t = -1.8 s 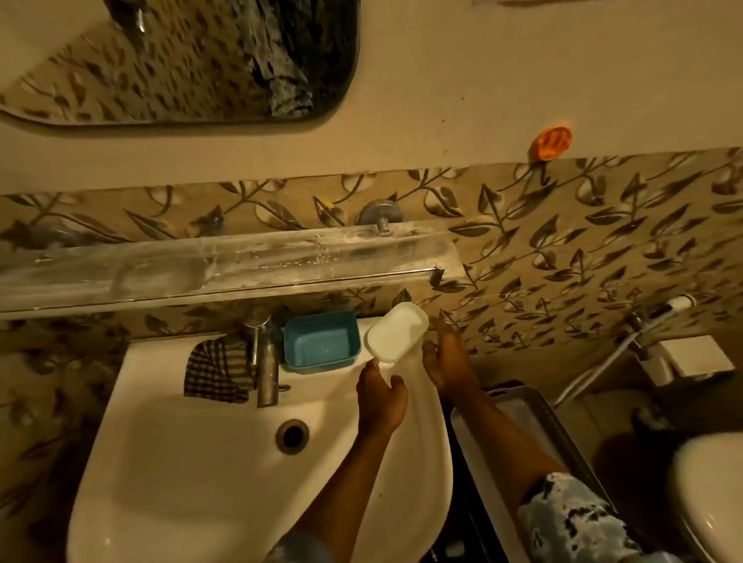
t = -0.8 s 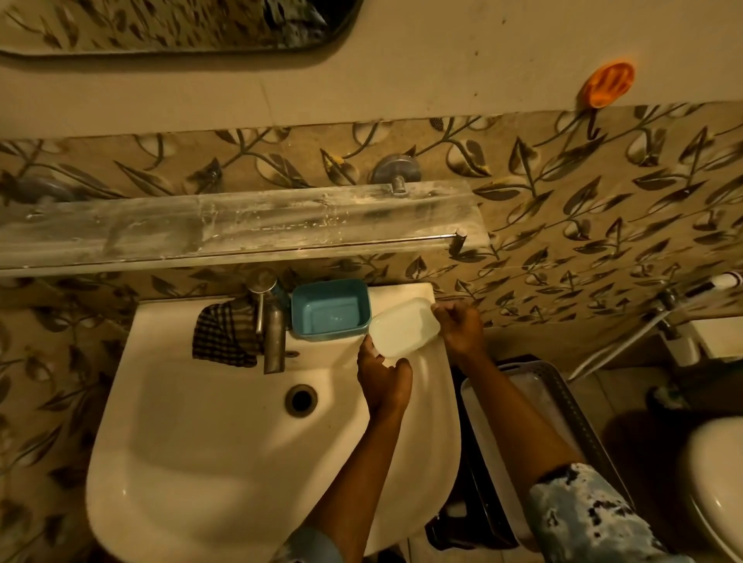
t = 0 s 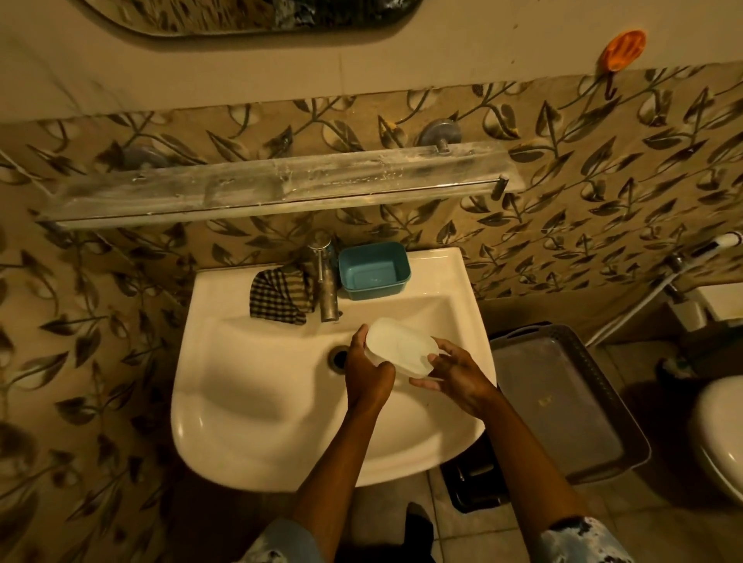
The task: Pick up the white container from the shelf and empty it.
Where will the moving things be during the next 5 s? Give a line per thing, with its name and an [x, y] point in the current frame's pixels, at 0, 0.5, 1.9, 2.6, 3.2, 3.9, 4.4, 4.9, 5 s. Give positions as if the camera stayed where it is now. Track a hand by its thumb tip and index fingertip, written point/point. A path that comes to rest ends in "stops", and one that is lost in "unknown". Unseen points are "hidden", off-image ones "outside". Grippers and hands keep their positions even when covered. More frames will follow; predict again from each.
white soap container: [402, 347] [401, 347] [403, 314] [389, 301] [388, 316] [385, 339] [395, 341] [377, 360] [375, 366]
left hand: [388, 364]/[366, 325] [332, 402]/[318, 363] [301, 425]/[285, 388] [298, 435]/[282, 397] [297, 436]/[281, 398] [301, 426]/[285, 388] [317, 406]/[299, 370] [357, 378]/[358, 351] [353, 372]/[353, 352]
right hand: [425, 356]/[420, 342] [423, 356]/[425, 338] [426, 323]/[431, 295] [417, 321]/[411, 285] [417, 353]/[400, 309] [421, 371]/[399, 329] [429, 365]/[414, 326] [398, 377]/[403, 356] [393, 374]/[392, 364]

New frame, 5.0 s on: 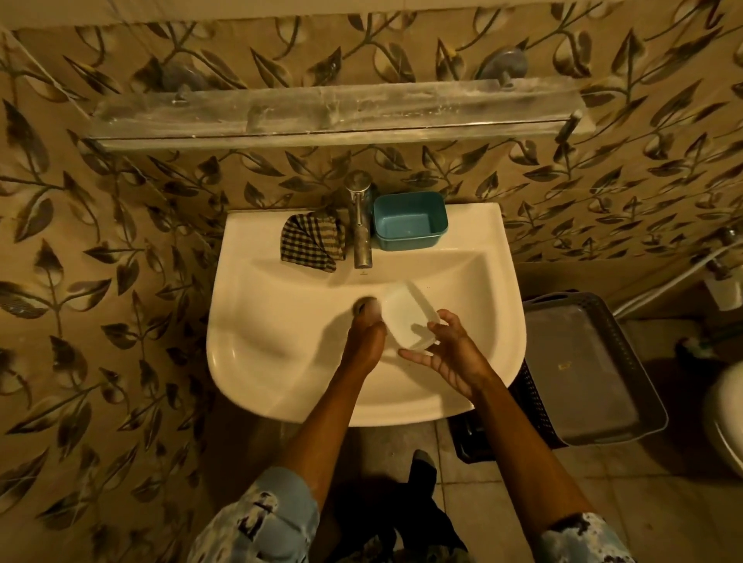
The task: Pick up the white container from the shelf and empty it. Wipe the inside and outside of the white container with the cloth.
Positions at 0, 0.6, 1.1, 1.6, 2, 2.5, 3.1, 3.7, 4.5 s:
white soap container: [407, 316] [435, 316] [456, 302] [436, 335] [443, 350] [440, 354] [449, 343] [457, 352] [456, 344]
checkered cloth: [312, 239] [316, 239] [316, 242] [426, 284] [440, 350] [425, 328] [431, 363] [448, 376] [439, 354]
left hand: [385, 319]/[383, 301] [318, 229]/[285, 221] [312, 222]/[295, 232] [446, 301]/[432, 276] [427, 373]/[447, 357] [417, 328]/[419, 318] [451, 346]/[448, 344] [464, 393]/[462, 367] [439, 343]/[443, 319]
right hand: [425, 324]/[424, 315] [452, 302]/[417, 307] [478, 291]/[437, 284] [442, 294]/[409, 294] [452, 318]/[414, 326] [452, 315]/[427, 312] [458, 320]/[439, 322] [461, 322]/[443, 319] [469, 314]/[451, 305]

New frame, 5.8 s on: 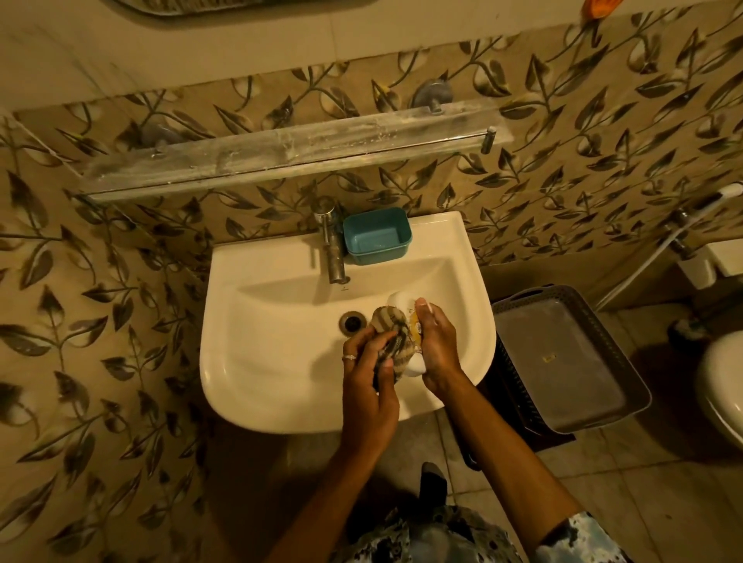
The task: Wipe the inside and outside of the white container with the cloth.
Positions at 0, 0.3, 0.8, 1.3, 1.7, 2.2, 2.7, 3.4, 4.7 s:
white soap container: [410, 334] [404, 350] [399, 351] [393, 351] [400, 342] [381, 315] [386, 345] [410, 312] [415, 334]
checkered cloth: [391, 337] [381, 312] [372, 323] [362, 336] [370, 341] [388, 360] [386, 301] [402, 341] [411, 356]
left hand: [383, 355]/[391, 326] [367, 314]/[373, 292] [357, 313]/[370, 291] [366, 314]/[387, 305] [364, 322]/[377, 307] [361, 334]/[371, 322] [374, 320]/[386, 294] [401, 367]/[414, 334] [406, 364]/[404, 329]
right hand: [419, 301]/[408, 301] [404, 310]/[397, 305] [394, 310]/[386, 305] [397, 328]/[400, 329] [407, 311]/[405, 315] [399, 291]/[396, 298] [382, 323]/[372, 332] [414, 289]/[402, 300] [430, 312]/[410, 316]

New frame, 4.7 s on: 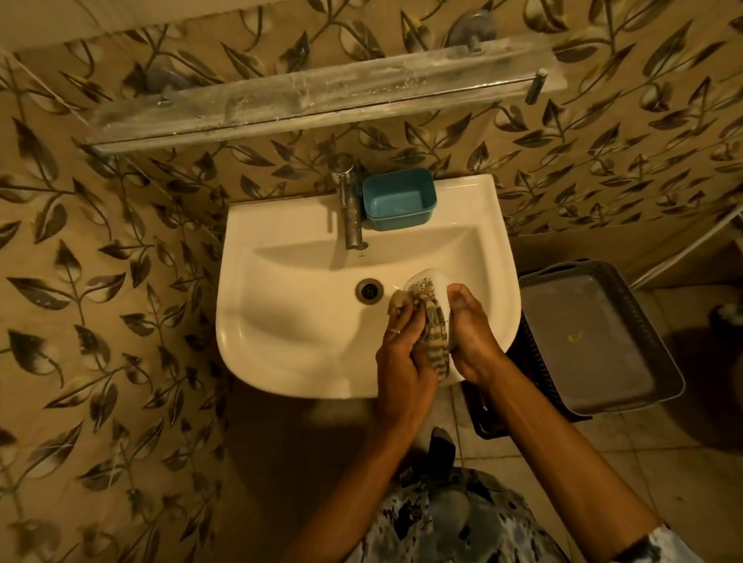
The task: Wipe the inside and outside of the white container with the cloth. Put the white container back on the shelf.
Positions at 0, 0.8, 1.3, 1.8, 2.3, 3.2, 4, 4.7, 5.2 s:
white soap container: [433, 308] [433, 321] [430, 333] [432, 331] [417, 308] [450, 314] [442, 293] [407, 306] [354, 231]
checkered cloth: [427, 331] [411, 304] [414, 302] [409, 317] [397, 346] [415, 274] [350, 330] [313, 214] [305, 211]
left hand: [422, 338]/[422, 302] [400, 305]/[404, 274] [400, 305]/[403, 272] [402, 300]/[411, 279] [385, 300]/[390, 285] [437, 304]/[439, 277] [339, 302]/[358, 295] [294, 215]/[298, 215] [302, 234]/[308, 216]
right hand: [451, 285]/[429, 288] [457, 291]/[436, 288] [452, 301]/[439, 296] [451, 299]/[431, 302] [394, 305]/[425, 258] [451, 264]/[416, 261] [460, 260]/[447, 258] [435, 283]/[431, 277] [372, 216]/[395, 190]

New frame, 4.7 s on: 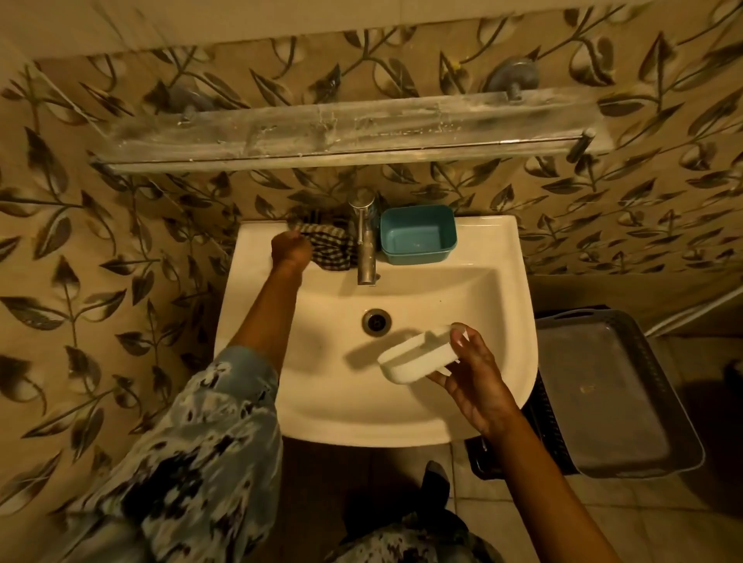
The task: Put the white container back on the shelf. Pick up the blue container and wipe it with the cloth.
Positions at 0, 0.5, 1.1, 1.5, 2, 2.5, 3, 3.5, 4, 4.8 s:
white soap container: [418, 356] [370, 276] [281, 92] [282, 117] [276, 131] stops
blue plastic container: [418, 233] [418, 233] [418, 233] [418, 233] [418, 233] [417, 234] [436, 309] [463, 348] [461, 353] [458, 340]
checkered cloth: [326, 243] [319, 241] [319, 241] [319, 241] [319, 241] [319, 241] [319, 241] [335, 245] [316, 265] [467, 351]
left hand: [307, 242]/[310, 242] [315, 276]/[323, 256] [249, 115]/[242, 113] [256, 134]/[248, 126] [246, 155]/[224, 118] [333, 370]/[330, 357] [357, 343]/[362, 333] [340, 268]/[330, 230] [305, 262]/[307, 269] [450, 368]/[451, 331]
right hand: [451, 337]/[446, 327] [392, 266]/[417, 238] [290, 109]/[327, 61] [300, 137]/[333, 95] [333, 122]/[343, 94] [422, 267]/[421, 246] [445, 298]/[442, 303] [482, 343]/[472, 338] [481, 341]/[471, 337] [467, 339]/[447, 331]

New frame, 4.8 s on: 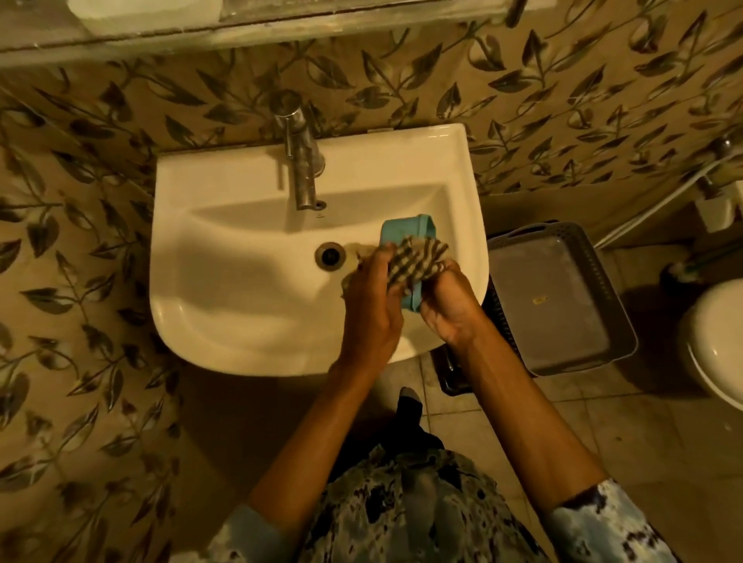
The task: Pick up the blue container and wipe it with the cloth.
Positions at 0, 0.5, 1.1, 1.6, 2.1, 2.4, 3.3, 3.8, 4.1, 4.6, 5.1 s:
blue plastic container: [407, 258] [389, 285] [392, 303] [404, 251] [401, 251] [406, 269] [401, 272] [394, 250] [393, 246] [415, 253] [435, 267]
checkered cloth: [411, 261] [395, 198] [390, 240] [392, 327] [362, 229] [384, 229] [365, 247] [361, 270] [341, 251] [344, 249] [353, 264]
left hand: [398, 283]/[395, 244] [377, 196]/[372, 180] [372, 242]/[362, 212] [384, 332]/[389, 303] [339, 231]/[344, 202] [367, 244]/[368, 215] [353, 268]/[358, 228] [351, 231]/[362, 223] [320, 240]/[323, 227] [404, 228]/[405, 206] [422, 245]/[431, 226]
right hand: [414, 253]/[394, 247] [397, 260]/[376, 248] [398, 277]/[376, 265] [430, 243]/[414, 229] [429, 199]/[411, 234] [426, 221]/[416, 252] [426, 238]/[420, 265] [424, 208]/[403, 240] [414, 226]/[413, 239] [431, 215]/[427, 239] [441, 225]/[435, 253]

